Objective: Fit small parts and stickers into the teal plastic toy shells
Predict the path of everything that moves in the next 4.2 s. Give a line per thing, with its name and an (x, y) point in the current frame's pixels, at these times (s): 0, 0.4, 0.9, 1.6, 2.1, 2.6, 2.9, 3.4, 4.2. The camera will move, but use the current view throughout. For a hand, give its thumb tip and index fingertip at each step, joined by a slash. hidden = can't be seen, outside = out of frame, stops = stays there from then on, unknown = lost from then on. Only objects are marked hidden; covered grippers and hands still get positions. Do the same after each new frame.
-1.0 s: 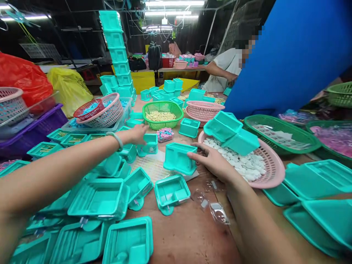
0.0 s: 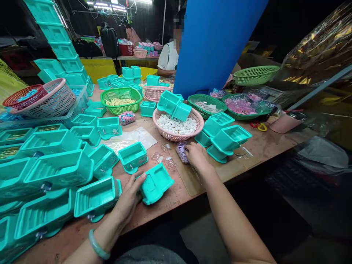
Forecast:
teal plastic toy shell: (156, 183) (153, 182) (153, 185) stops
small purple plastic part: hidden hidden hidden (172, 169) (167, 177) (163, 192) (169, 192) (157, 190) (158, 187)
left hand: (146, 172)/(146, 170) (143, 173)/(144, 170) (143, 176)/(144, 172) (147, 179)/(147, 177) (145, 178)/(145, 178) (150, 181)/(145, 175) (148, 179)/(145, 173) (152, 184)/(145, 173) (153, 185)/(150, 170)
right hand: (186, 150)/(185, 151) (190, 152)/(187, 152) (195, 152)/(191, 155) (172, 168)/(170, 167) (172, 181)/(161, 172) (164, 191)/(159, 188) (167, 192)/(169, 195) (159, 191)/(160, 195) (159, 188)/(158, 196)

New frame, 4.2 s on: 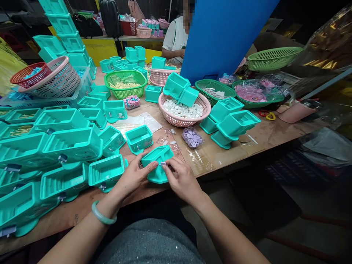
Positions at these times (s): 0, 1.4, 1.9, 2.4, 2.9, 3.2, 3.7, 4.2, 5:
teal plastic toy shell: (157, 164) (159, 161) (161, 160) (157, 157) (155, 167) (159, 166) (154, 170) (153, 174) (152, 176)
small purple plastic part: (163, 164) (166, 159) (166, 158) (159, 156) (153, 166) (158, 165) (155, 168) (156, 174) (153, 174)
small white plastic figure: hidden hidden hidden hidden hidden hidden (165, 157) (165, 169) (163, 172)
left hand: (159, 161)/(156, 150) (164, 155)/(157, 147) (162, 152)/(153, 143) (156, 152)/(149, 147) (149, 159)/(150, 158) (153, 159)/(152, 158) (150, 163)/(150, 161) (153, 169)/(148, 163) (151, 168)/(146, 164)
right hand: (164, 164)/(164, 171) (167, 159)/(164, 166) (167, 159)/(166, 165) (181, 134)/(179, 135) (194, 112)/(192, 112) (189, 118)/(188, 115) (167, 162)/(166, 161) (170, 168)/(166, 169) (179, 159)/(175, 158)

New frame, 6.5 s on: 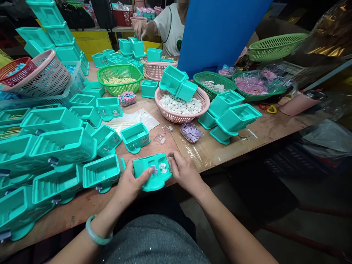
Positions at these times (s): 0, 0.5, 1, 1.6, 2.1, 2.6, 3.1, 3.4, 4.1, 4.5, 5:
teal plastic toy shell: (152, 172) (156, 175) (153, 175) (138, 161) stops
teal plastic toy shell: (239, 118) (239, 118) (239, 118) (239, 118) (239, 118) (239, 118) (212, 140) (178, 164) (177, 164) (175, 164) (180, 167)
teal plastic toy shell: (135, 137) (135, 137) (135, 137) (135, 137) (136, 136) (132, 135) (129, 133) stops
small purple plastic part: (155, 169) (150, 173) (144, 174) hidden hidden hidden hidden hidden hidden hidden hidden
clear plastic window cover: (171, 163) (165, 171) (160, 172) hidden hidden hidden hidden hidden hidden hidden hidden
small purple plastic part: hidden hidden hidden hidden hidden hidden hidden hidden hidden (178, 167) (182, 174)
left hand: (152, 166)/(145, 162) (148, 166)/(143, 157) (157, 177)/(141, 155) (142, 173)/(145, 154) (134, 146)/(131, 132) (131, 135)/(127, 118) (206, 183)/(185, 139) (171, 158)/(166, 152) (169, 156)/(169, 156) (174, 157)/(170, 155) (179, 161)/(173, 153)
right hand: (170, 159)/(166, 159) (167, 166)/(163, 154) (160, 169)/(157, 158) (150, 171)/(149, 145) (172, 155)/(165, 151) (200, 140)/(215, 129) (203, 150)/(237, 120) (197, 139)/(194, 133) (195, 132)/(191, 130) (189, 163)/(181, 159) (183, 170)/(180, 163)

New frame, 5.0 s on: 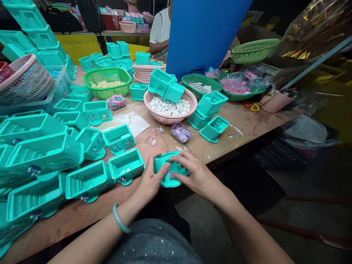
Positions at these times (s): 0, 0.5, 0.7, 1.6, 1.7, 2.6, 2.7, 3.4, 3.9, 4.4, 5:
teal plastic toy shell: (170, 169) (169, 169) (170, 169) (173, 168) (172, 168) (160, 134) (153, 126) (140, 144) (110, 154) (115, 164) (117, 166)
small purple plastic part: (171, 175) (174, 171) (175, 165) (177, 165) (176, 166) (161, 134) (153, 123) (140, 141) (92, 155) (108, 162) (112, 164)
small white plastic figure: hidden hidden hidden hidden hidden hidden hidden (153, 132) (121, 149) (126, 156) (129, 158)
clear plastic window cover: hidden hidden hidden hidden hidden hidden hidden hidden (151, 141) (148, 141) (147, 151)
left hand: (168, 162)/(162, 155) (165, 160)/(163, 156) (168, 162)/(165, 156) (174, 164)/(169, 157) (174, 163)/(170, 157) (156, 125)/(147, 122) (147, 114)/(140, 115) (132, 129)/(126, 126) (88, 146)/(102, 140) (96, 152)/(99, 147) (100, 154)/(102, 148)
right hand: (172, 172)/(169, 164) (173, 172)/(175, 175) (176, 167)/(176, 172) (177, 166)/(178, 174) (177, 166)/(178, 174) (178, 110)/(176, 112) (168, 106)/(171, 105) (149, 137)/(153, 136) (154, 140)/(153, 141) (143, 140)/(144, 136) (143, 143)/(141, 143)

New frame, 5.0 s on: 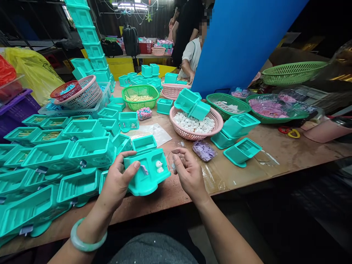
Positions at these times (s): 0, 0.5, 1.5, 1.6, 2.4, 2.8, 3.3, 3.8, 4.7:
teal plastic toy shell: (146, 172) (145, 174) (191, 188) (195, 190) (174, 153) (174, 156) stops
teal plastic toy shell: (243, 151) (243, 151) (243, 151) (243, 151) (242, 148) (201, 186) (184, 183) (181, 183) (183, 187)
small purple plastic part: (145, 169) (147, 173) (186, 187) (188, 189) hidden hidden hidden hidden hidden
small white plastic figure: (159, 166) (159, 169) (201, 189) (204, 191) hidden hidden hidden hidden hidden
clear plastic window cover: (177, 163) (174, 163) (202, 187) (206, 189) hidden hidden hidden hidden hidden
small purple plastic part: hidden hidden hidden hidden hidden hidden hidden (192, 175) (191, 185)
left hand: (140, 159)/(136, 152) (144, 165)/(136, 156) (207, 194)/(178, 156) (205, 199)/(181, 160) (184, 179)/(191, 161) (212, 198)/(200, 165) (177, 178)/(176, 169) (177, 179)/(177, 170) (187, 189)/(180, 177)
right hand: (174, 155)/(171, 154) (172, 162)/(168, 154) (207, 189)/(204, 167) (207, 192)/(206, 168) (238, 153)/(250, 147) (213, 169)/(208, 175) (206, 151)/(205, 152) (195, 172)/(194, 170) (191, 184)/(189, 191)

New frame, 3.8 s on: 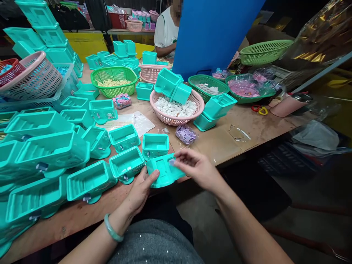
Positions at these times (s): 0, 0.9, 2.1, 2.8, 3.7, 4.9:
teal plastic toy shell: (164, 170) (166, 175) (169, 175) (173, 179) (166, 179) (129, 150)
small purple plastic part: (172, 162) (172, 172) (176, 173) (181, 180) (162, 182) (126, 148)
left hand: (158, 168)/(159, 159) (168, 177)/(161, 165) (173, 181)/(163, 167) (178, 187)/(166, 170) (156, 178)/(153, 161) (119, 148)/(118, 139)
right hand: (175, 158)/(175, 157) (171, 171)/(171, 178) (176, 174)/(173, 180) (181, 180)/(176, 185) (172, 117)/(166, 115) (160, 117)/(162, 115)

